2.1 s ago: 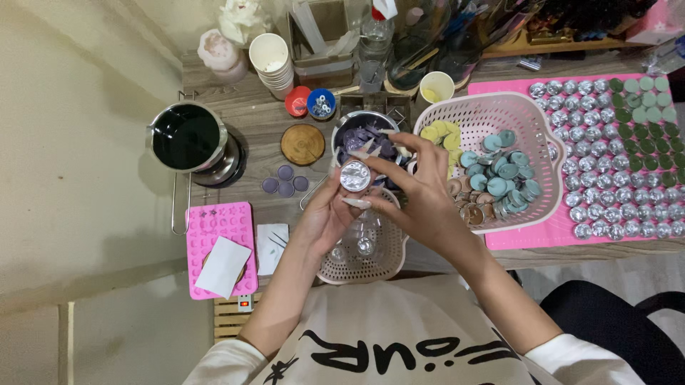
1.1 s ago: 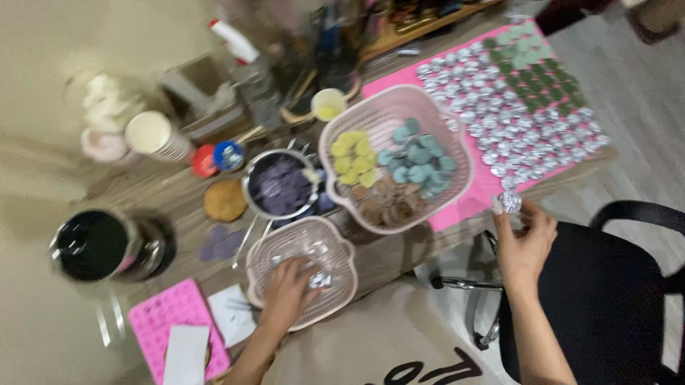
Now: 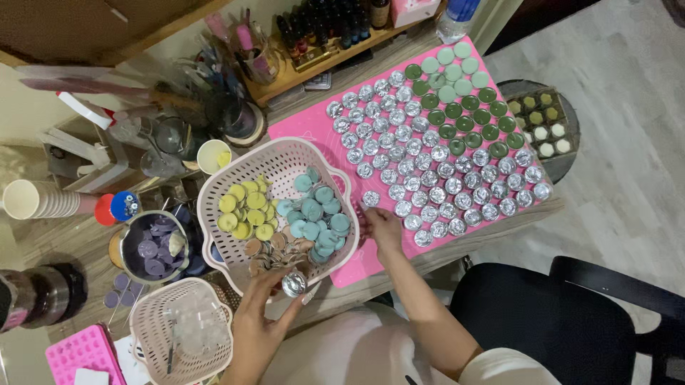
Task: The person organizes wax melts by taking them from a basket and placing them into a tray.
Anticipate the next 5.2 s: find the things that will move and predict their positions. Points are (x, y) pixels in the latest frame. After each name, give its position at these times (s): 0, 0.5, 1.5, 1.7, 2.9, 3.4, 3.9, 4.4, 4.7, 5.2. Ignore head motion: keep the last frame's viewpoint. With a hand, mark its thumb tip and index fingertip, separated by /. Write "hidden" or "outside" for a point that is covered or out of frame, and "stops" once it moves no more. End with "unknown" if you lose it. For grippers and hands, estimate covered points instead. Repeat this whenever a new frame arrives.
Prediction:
silver foil tealight cup: (293, 283) (318, 271) (393, 231) (384, 224) (384, 194) stops
left hand: (300, 300)/(284, 269) (323, 289)/(309, 259) (394, 249)/(400, 204) (391, 201)/(382, 174) (350, 122)/(346, 137) (352, 120)/(353, 134) (319, 84)/(317, 97) (322, 87)/(316, 98) (324, 92)/(321, 106) (331, 91)/(326, 113)
right hand: (368, 212)/(366, 212) (369, 205)/(368, 201) (402, 243)/(392, 245) (392, 233)/(383, 238) (385, 208)/(373, 211) (384, 206)/(373, 208) (383, 211)/(375, 212) stops

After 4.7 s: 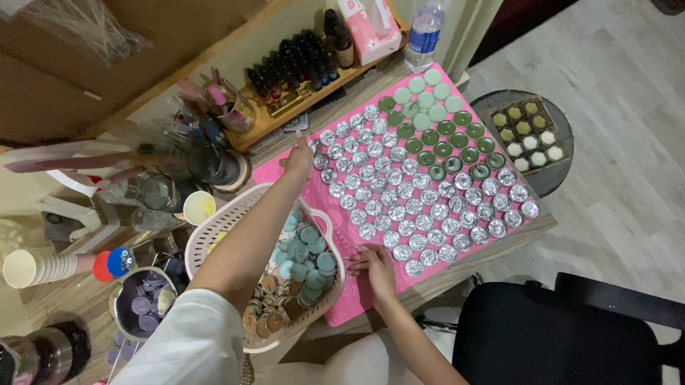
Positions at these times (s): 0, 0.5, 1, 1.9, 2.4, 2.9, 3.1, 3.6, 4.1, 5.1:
small cream-handled knife: (166, 299) (166, 299) (166, 299) (166, 299) (166, 299) (166, 299) (166, 299) (166, 299) (166, 299) (137, 309)
left hand: (299, 135)/(300, 147) (303, 136)/(304, 154) (305, 139)/(307, 156) (313, 146)/(313, 160) (310, 148)/(313, 157) (276, 154)/(277, 143) (192, 198)/(196, 187) (77, 381)/(96, 369) outside (117, 373)/(90, 365)
right hand: (366, 250)/(362, 248) (366, 250)/(362, 248) (366, 251)/(362, 247) (365, 251)/(360, 246) (366, 249)/(361, 246) (370, 254)/(365, 249) (366, 266)/(365, 248) (348, 251)/(356, 224) (153, 367)/(137, 344) (99, 341)/(93, 326)

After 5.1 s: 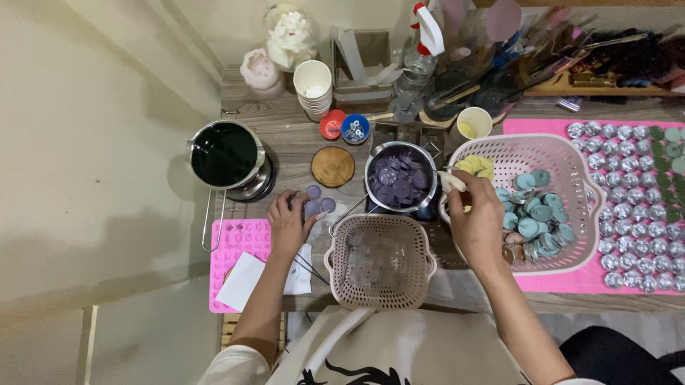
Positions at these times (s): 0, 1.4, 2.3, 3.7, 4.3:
foil tealight cup with purple wax: (311, 209) (302, 216) (292, 225) (387, 175) (389, 177)
small cream-handled knife: (449, 181) (428, 181) (434, 181) (408, 193) (404, 200)
left hand: (317, 219)/(305, 198) (315, 220)/(296, 205) (298, 229)/(285, 221) (375, 164)/(394, 164) (381, 166)/(395, 160)
right hand: (451, 190)/(456, 174) (447, 188)/(445, 180) (451, 189)/(445, 180) (417, 209)/(416, 206) (411, 206)/(410, 204)

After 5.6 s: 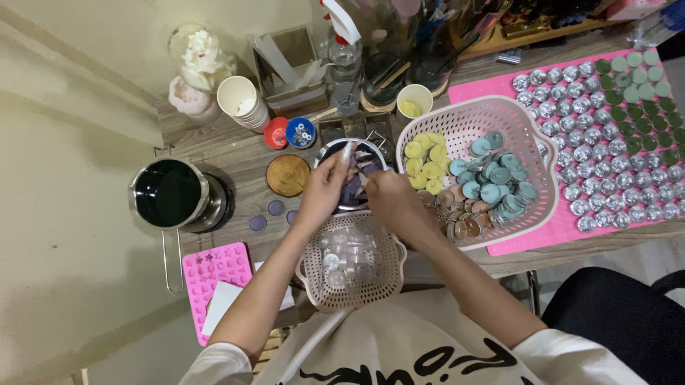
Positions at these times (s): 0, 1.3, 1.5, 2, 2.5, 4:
foil tealight cup with purple wax: (351, 171) (356, 167) (356, 169) (322, 162) (316, 172) (337, 170)
small cream-handled knife: (363, 180) (367, 183) (368, 183) (385, 177) (385, 176) (385, 158)
left hand: (348, 160)/(354, 149) (347, 166)/(361, 161) (347, 165)/(358, 159) (309, 156)/(328, 150) (309, 152)/(326, 146) (341, 162)/(332, 139)
right hand: (372, 182)/(372, 192) (374, 188)/(377, 198) (377, 188)/(374, 186) (386, 181)/(387, 191) (387, 181)/(387, 189) (399, 169)/(399, 167)

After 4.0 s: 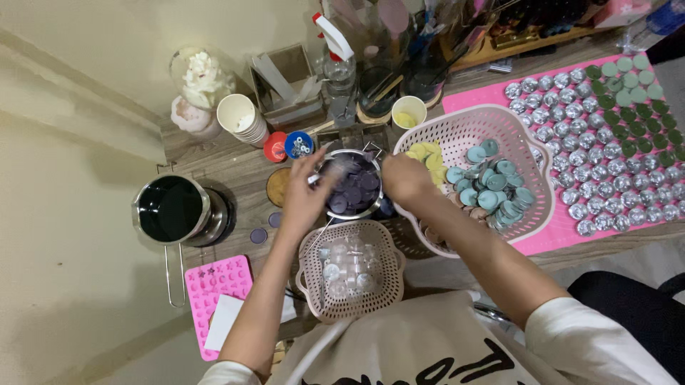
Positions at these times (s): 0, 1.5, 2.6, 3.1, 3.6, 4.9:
foil tealight cup with purple wax: (330, 176) (539, 221) (548, 196) (578, 210) stops
foil tealight cup with purple wax: (258, 235) (258, 235) (258, 235) (258, 235) (258, 235) (292, 207)
small cream-handled knife: (379, 164) (374, 182) (374, 182) (374, 182) (374, 182) (383, 190)
left hand: (334, 169)/(325, 146) (525, 203)/(518, 184) (576, 191)/(553, 157) (524, 191)/(503, 162) (261, 251)/(247, 250) (274, 209)/(288, 196)
right hand: (393, 174)/(393, 172) (527, 233)/(513, 235) (556, 207)/(538, 209) (594, 212)/(568, 215) (458, 200)/(457, 172) (394, 189)/(383, 198)

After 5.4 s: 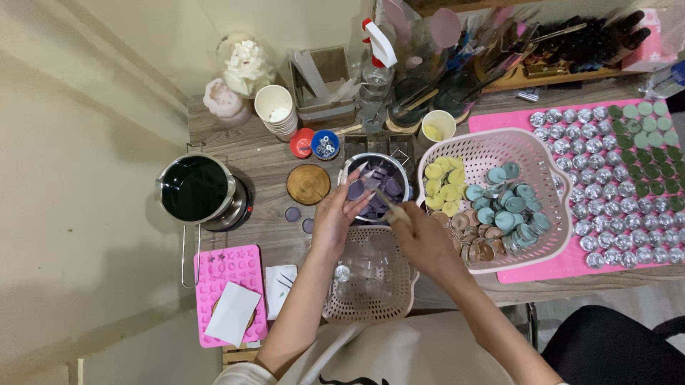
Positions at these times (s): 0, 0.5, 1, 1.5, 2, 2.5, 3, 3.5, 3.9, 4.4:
foil tealight cup with purple wax: (355, 189) (360, 186) (362, 191) (366, 188) (366, 178) (338, 164) (339, 183) (364, 184) (352, 183) (332, 195)
small cream-handled knife: (392, 210) (378, 212) (377, 208) (375, 202) (385, 193) (398, 194) (405, 195) (400, 196) (408, 189) (391, 189)
left hand: (344, 182)/(360, 173) (349, 178)/(363, 172) (357, 179)/(366, 170) (364, 176)/(371, 168) (365, 173)/(370, 154) (340, 161)/(349, 150) (344, 164)/(345, 160) (379, 200)/(381, 168) (375, 193)/(366, 163) (321, 168)/(336, 180)
right hand: (396, 220)/(397, 211) (383, 217)/(387, 217) (384, 213)/(387, 219) (383, 207)/(385, 216) (395, 193)/(391, 203) (409, 199)/(408, 202) (415, 200)/(416, 215) (409, 196)/(413, 208) (413, 188)/(421, 203) (391, 188)/(408, 178)

